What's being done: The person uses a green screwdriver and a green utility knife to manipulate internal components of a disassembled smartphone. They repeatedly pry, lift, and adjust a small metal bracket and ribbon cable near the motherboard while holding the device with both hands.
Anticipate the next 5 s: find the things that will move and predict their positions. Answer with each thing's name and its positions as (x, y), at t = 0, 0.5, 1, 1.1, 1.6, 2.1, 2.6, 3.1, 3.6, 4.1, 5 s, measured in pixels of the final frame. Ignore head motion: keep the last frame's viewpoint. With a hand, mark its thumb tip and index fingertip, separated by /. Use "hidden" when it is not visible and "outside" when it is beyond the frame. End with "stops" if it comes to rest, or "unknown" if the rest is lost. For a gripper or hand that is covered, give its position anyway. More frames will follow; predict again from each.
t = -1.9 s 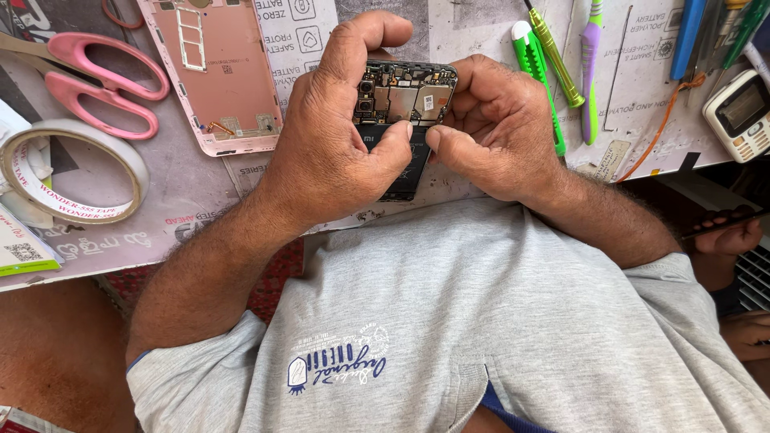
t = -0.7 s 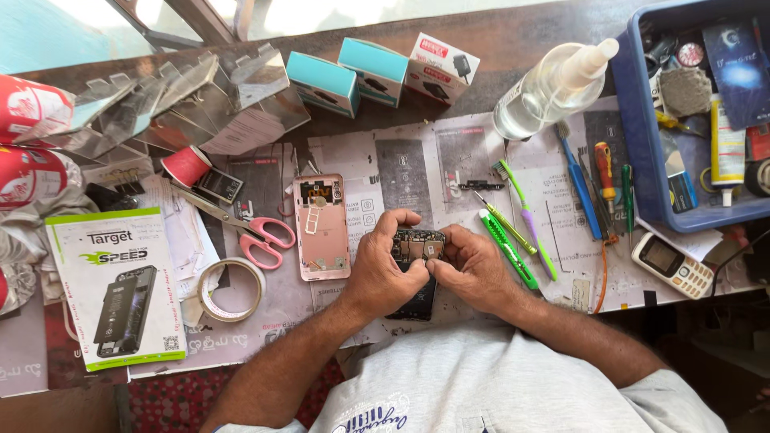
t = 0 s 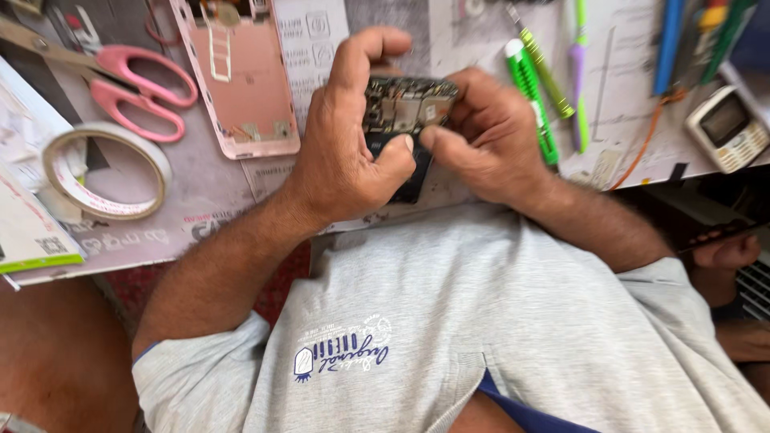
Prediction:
opened smartphone with exposed battery: (403, 137) (412, 134) (418, 133) stops
left hand: (397, 140)/(388, 49) (376, 139)/(397, 98) (395, 126)/(399, 106) (394, 125)/(398, 101) (383, 134)/(403, 99) (396, 127)/(399, 99) (393, 126)/(398, 100) (396, 125)/(397, 102) (397, 122)/(399, 100) (399, 116)/(397, 103) (390, 113)/(405, 90)
right hand: (430, 135)/(432, 110) (438, 126)/(448, 107) (435, 125)/(447, 88) (432, 128)/(455, 73) (419, 119)/(446, 67) (425, 120)/(443, 67) (420, 122)/(442, 68) (418, 123)/(440, 65) (416, 124)/(439, 70) (410, 121)/(435, 69) (422, 126)/(436, 69)

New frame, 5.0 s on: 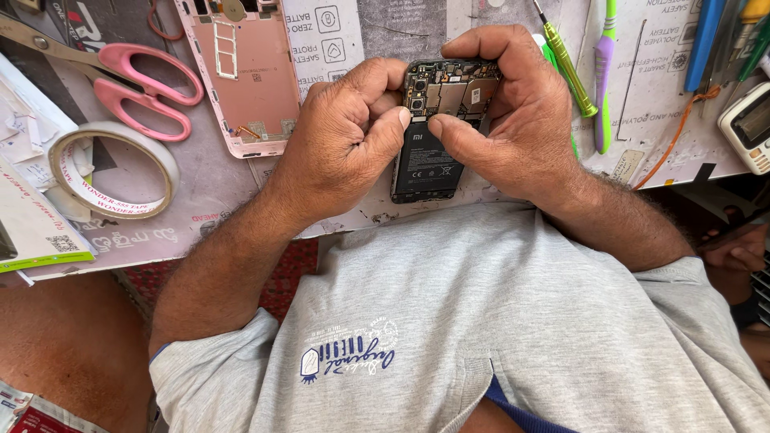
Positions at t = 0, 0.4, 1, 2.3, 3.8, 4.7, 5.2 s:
opened smartphone with exposed battery: (438, 130) (438, 131) (434, 133) (441, 150) (441, 196) (443, 165) (440, 163)
left hand: (403, 113)/(422, 84) (402, 116)/(419, 86) (398, 116)/(409, 100) (431, 146)/(425, 127) (433, 202)/(433, 181) (421, 153)/(414, 121) (423, 142)/(412, 113)
right hand: (439, 125)/(460, 59) (436, 127)/(457, 61) (431, 127)/(453, 65) (456, 146)/(455, 111) (480, 188)/(478, 173) (470, 155)/(474, 137) (484, 133)/(473, 129)

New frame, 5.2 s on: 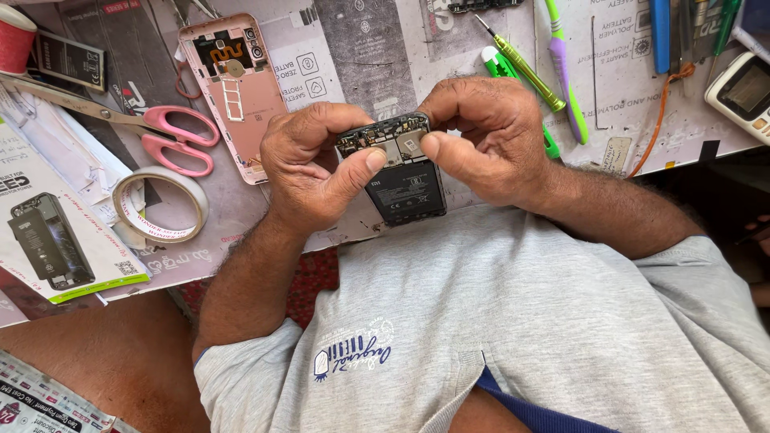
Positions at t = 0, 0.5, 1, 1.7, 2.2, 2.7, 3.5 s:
opened smartphone with exposed battery: (397, 168) (393, 170) (385, 165) (391, 154) (400, 170) (396, 171) (372, 190)
left hand: (380, 152)/(368, 130) (380, 150)/(370, 131) (369, 135)/(361, 121) (368, 145)/(365, 108) (377, 159)/(366, 159) (367, 164)/(367, 177) (398, 219)/(331, 164)
right hand: (430, 139)/(423, 137) (429, 121)/(419, 131) (425, 131)/(413, 132) (424, 130)/(417, 111) (425, 141)/(437, 140) (431, 122)/(440, 137) (389, 192)/(392, 149)

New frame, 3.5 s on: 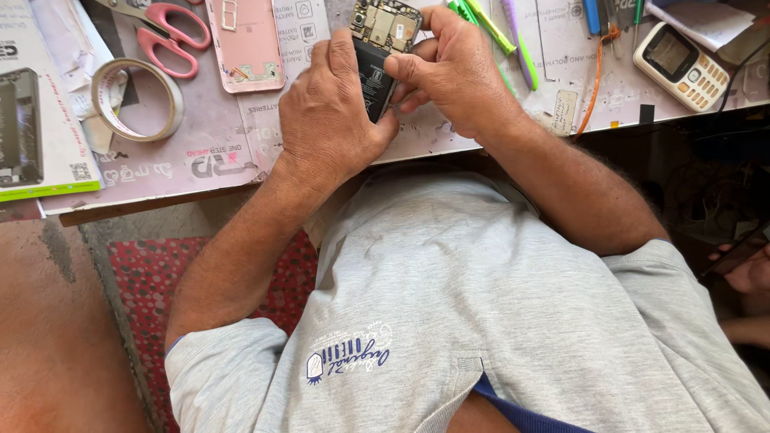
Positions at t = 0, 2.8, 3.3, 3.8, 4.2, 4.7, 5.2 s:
opened smartphone with exposed battery: (374, 60) (387, 32) stops
right hand: (390, 60)/(395, 28) outside outside outside outside outside outside

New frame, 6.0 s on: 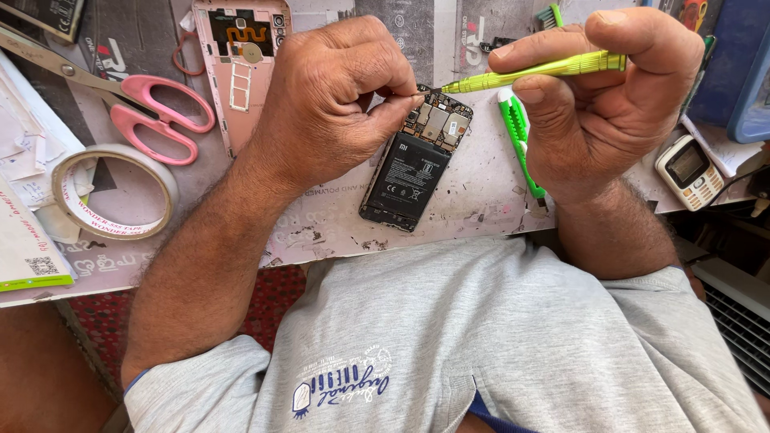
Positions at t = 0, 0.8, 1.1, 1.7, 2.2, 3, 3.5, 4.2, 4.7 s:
yellow-green precision screwdriver: (529, 75) (497, 119) (491, 116) (483, 111) (475, 112) (441, 120) (425, 115) stops
left hand: (411, 95)/(402, 102) (397, 119)/(381, 96) (395, 119)/(381, 95) (396, 120)/(378, 100) (396, 122)/(381, 96) (389, 135)/(387, 90) (398, 149)/(419, 83) (400, 154)/(418, 93) (403, 155)/(417, 98)
right hand: (528, 88)/(606, 26) (491, 129)/(541, 85) (486, 130)/(533, 85) (476, 126)/(518, 82) (466, 126)/(504, 87) (446, 129)/(453, 101) (440, 122)/(441, 102) (430, 130)/(437, 104) (429, 128)/(440, 99)

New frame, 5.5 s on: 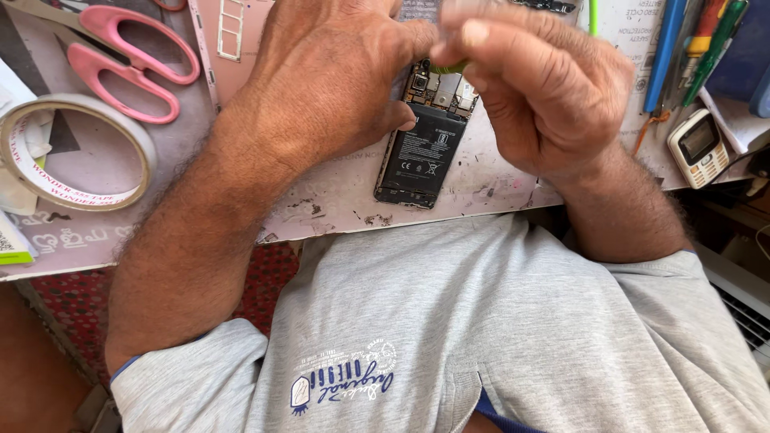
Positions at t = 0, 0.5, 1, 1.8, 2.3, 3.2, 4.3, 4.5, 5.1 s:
opened smartphone with exposed battery: (427, 127) (421, 127) (424, 128) (443, 105) (440, 126) (425, 147) stops
yellow-green precision screwdriver: (448, 65) (440, 66) (444, 66) (466, 83) (483, 96) (606, 127) (564, 168) hidden hidden
small black phone bracket: (545, 5) (545, 5) (545, 5) (545, 5) hidden hidden hidden (463, 64) (487, 136)
left hand: (410, 120)/(436, 49) (406, 118)/(444, 43) (403, 120)/(426, 47) (412, 107)/(430, 12) (411, 126)/(444, 21) unknown
right hand: (459, 76)/(467, 41) (455, 76)/(463, 36) (456, 75)/(473, 44) (480, 39)/outside (491, 38)/outside (605, 132)/(615, 148) (514, 61)/(519, 46) (491, 76)/(495, 68) (488, 121)/(489, 102)

